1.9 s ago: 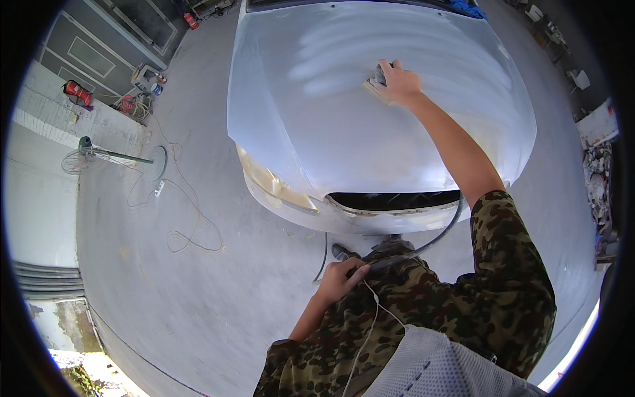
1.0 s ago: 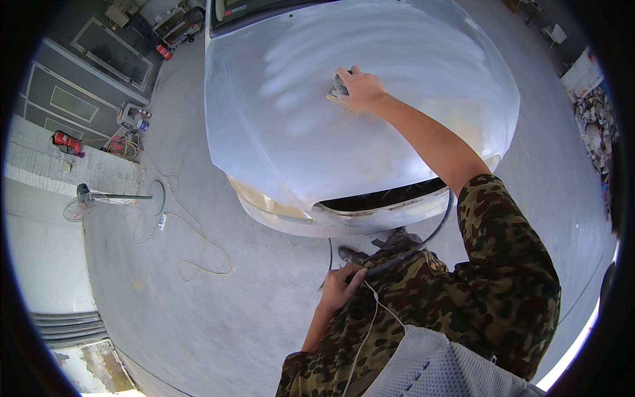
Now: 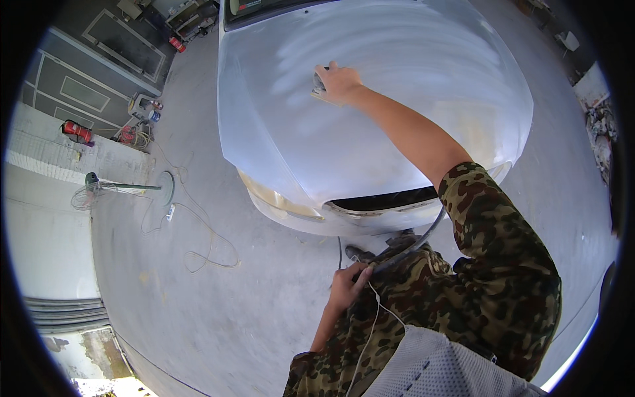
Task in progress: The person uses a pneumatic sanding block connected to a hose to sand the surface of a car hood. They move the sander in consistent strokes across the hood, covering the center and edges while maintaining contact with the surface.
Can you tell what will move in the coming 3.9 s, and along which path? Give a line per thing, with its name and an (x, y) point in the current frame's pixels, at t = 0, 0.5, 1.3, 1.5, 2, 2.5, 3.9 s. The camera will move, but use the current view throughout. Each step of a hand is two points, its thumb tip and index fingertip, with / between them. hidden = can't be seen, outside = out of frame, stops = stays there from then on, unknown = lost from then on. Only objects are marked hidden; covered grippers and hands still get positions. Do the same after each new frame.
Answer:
pneumatic sanding block: (320, 84) (360, 85) (382, 95) (344, 102) (363, 102) (426, 99) (362, 119)
grey air hose: (419, 241) (430, 242) (440, 245) (433, 244) (436, 249) (453, 244) (438, 255)
right hand: (324, 94)/(321, 73) (363, 92)/(362, 71) (383, 99)/(385, 78) (349, 110)/(345, 87) (367, 110)/(365, 87) (425, 102)/(431, 82) (367, 125)/(362, 102)

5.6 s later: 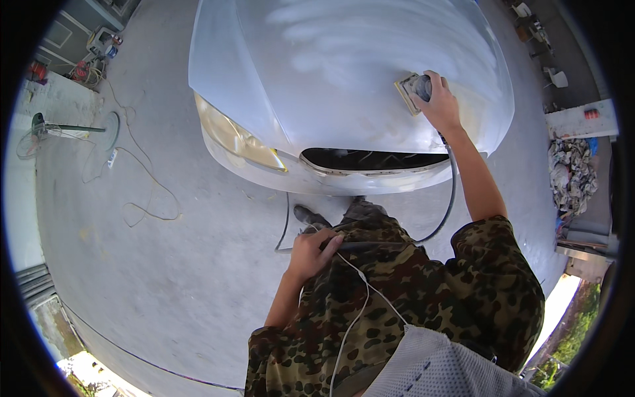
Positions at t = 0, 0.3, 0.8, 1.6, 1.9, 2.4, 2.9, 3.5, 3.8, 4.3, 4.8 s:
pneumatic sanding block: (416, 91) (367, 83) (329, 48) (416, 79) (301, 88) (382, 48) (470, 98) (465, 127) (468, 84) (465, 97) (457, 136)
grey air hose: (434, 233) (419, 236) (405, 226) (433, 238) (407, 233) (438, 225) (452, 221) (460, 226) (477, 199) (482, 202) (485, 227)
left hand: (339, 238)/(334, 238) (343, 240)/(338, 239) (338, 247)/(334, 248) (351, 242)/(347, 241) (364, 245)/(358, 246) (408, 250)/(404, 253) (410, 231)/(405, 232) (416, 224)/(408, 225) (446, 211)/(440, 214) (455, 220)/(450, 225) (462, 246)/(457, 249)
right hand: (414, 96)/(425, 73) (366, 92)/(373, 66) (329, 54)/(336, 31) (413, 84)/(426, 66) (311, 94)/(306, 80) (383, 57)/(383, 35) (467, 101)/(477, 92) (463, 133)/(473, 119) (467, 89)/(473, 75) (463, 105)/(467, 88) (456, 147)/(460, 131)

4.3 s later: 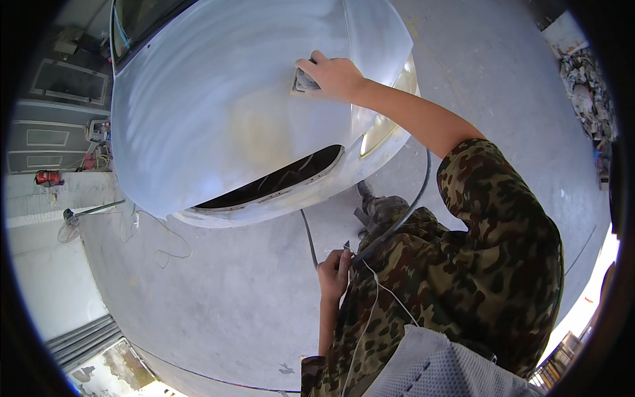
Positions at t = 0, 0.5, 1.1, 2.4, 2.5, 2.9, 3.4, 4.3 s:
pneumatic sanding block: (307, 79) (301, 147) (313, 81) (311, 57) (309, 55) (285, 91) (291, 79) (288, 61)
grey air hose: (410, 211) (416, 251) (425, 220) (452, 183) (447, 178) (445, 179) (436, 167) (432, 160)
left hand: (346, 252)/(348, 256) (363, 285)/(365, 285) (358, 285)/(366, 284) (442, 256)/(444, 254) (439, 253)/(439, 252) (394, 258)/(395, 260) (384, 250)/(389, 253) (389, 252)/(395, 255)
right hand: (312, 91)/(301, 66) (316, 157)/(296, 140) (313, 93)/(308, 62) (305, 57)/(301, 35) (305, 51)/(301, 30) (288, 92)/(273, 70) (294, 83)/(280, 62) (291, 65)/(277, 43)

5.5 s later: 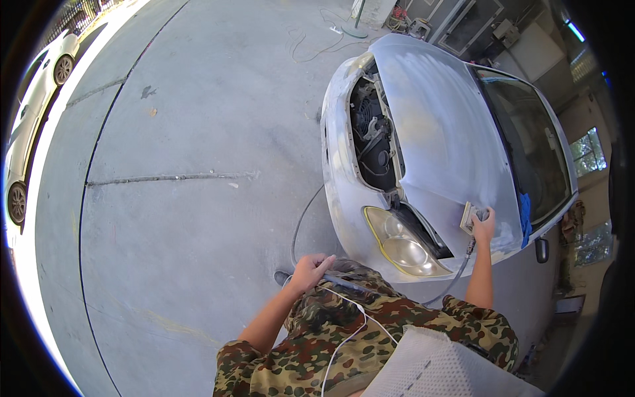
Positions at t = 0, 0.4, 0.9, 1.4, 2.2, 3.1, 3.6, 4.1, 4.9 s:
pneumatic sanding block: (473, 217) (476, 183) (482, 168) (510, 224) (522, 238) (542, 208) (545, 218) (549, 234) (556, 227)
grey air hose: (435, 300) (433, 290) (430, 277) (425, 308) (491, 241) (533, 143) (548, 153) (556, 145) (546, 140)
left hand: (332, 258)/(326, 270) (338, 248)/(332, 260) (354, 227)/(347, 237) (394, 217)/(377, 223) (482, 125)/(468, 127) (526, 118)/(519, 114) (539, 152)/(534, 145) (543, 163)/(539, 156) (544, 158)/(540, 150)
right hand: (474, 214)/(487, 206) (475, 184)/(490, 173) (479, 171)/(495, 160) (504, 230)/(521, 225) (522, 239)/(532, 243) (542, 207)/(547, 214) (543, 215)/(547, 224) (548, 230)/(551, 244) (555, 225)/(557, 235)

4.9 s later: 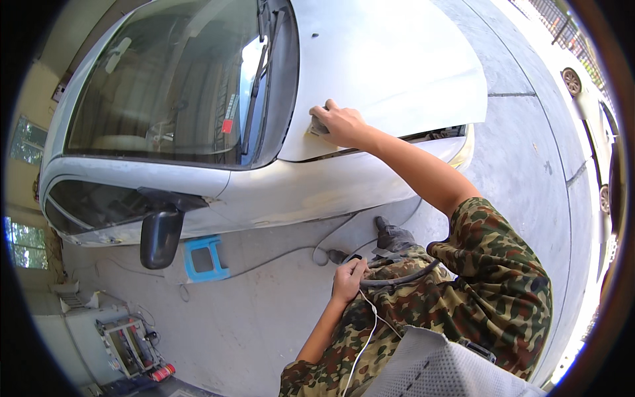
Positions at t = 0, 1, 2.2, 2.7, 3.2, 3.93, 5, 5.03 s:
pneumatic sanding block: (320, 128) (456, 51) (387, 28) (383, 29) (365, 37) (394, 42) stops
grey air hose: (419, 275) (502, 196) (471, 173) (478, 188) (481, 204) (480, 218) stops
left hand: (365, 260)/(366, 272) (466, 223)/(458, 225) (420, 230)/(415, 235) (433, 235)/(427, 239) (440, 237)/(432, 241) (444, 234)/(436, 238) (443, 238)/(434, 243) (443, 240)/(435, 244)
right hand: (326, 134)/(317, 112) (455, 51)/(459, 39) (383, 24)/(386, 13) (381, 27)/(385, 17) (365, 34)/(367, 21) (396, 38)/(397, 28) (397, 38)/(401, 26) (391, 39)/(394, 26)

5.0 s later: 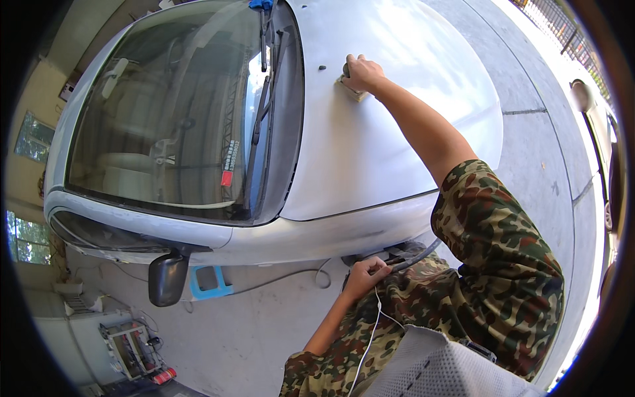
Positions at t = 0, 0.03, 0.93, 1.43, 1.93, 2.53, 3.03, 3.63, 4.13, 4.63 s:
pneumatic sanding block: (351, 81) (346, 81) (343, 81) (399, 68) (395, 57) (298, 79) (362, 51) (433, 73) (366, 82) (408, 62)
grey air hose: (427, 251) (427, 252) (425, 261) (439, 242) (439, 220) (416, 262) (430, 233) (465, 226) (437, 268) (450, 227)
left hand: (389, 268)/(384, 270) (389, 269)/(385, 271) (393, 275)/(388, 278) (385, 284)/(380, 285) (376, 292)/(373, 293) (386, 294)/(384, 295) (386, 288)/(383, 289) (392, 278)/(388, 280) (393, 290)/(389, 287) (387, 293)/(383, 290)
right hand: (349, 81)/(354, 65) (343, 83)/(348, 67) (341, 81)/(346, 66) (393, 63)/(406, 51) (391, 51)/(401, 39) (301, 80)/(300, 66) (361, 43)/(364, 33) (430, 67)/(441, 58) (367, 86)/(369, 69) (409, 56)/(415, 44)

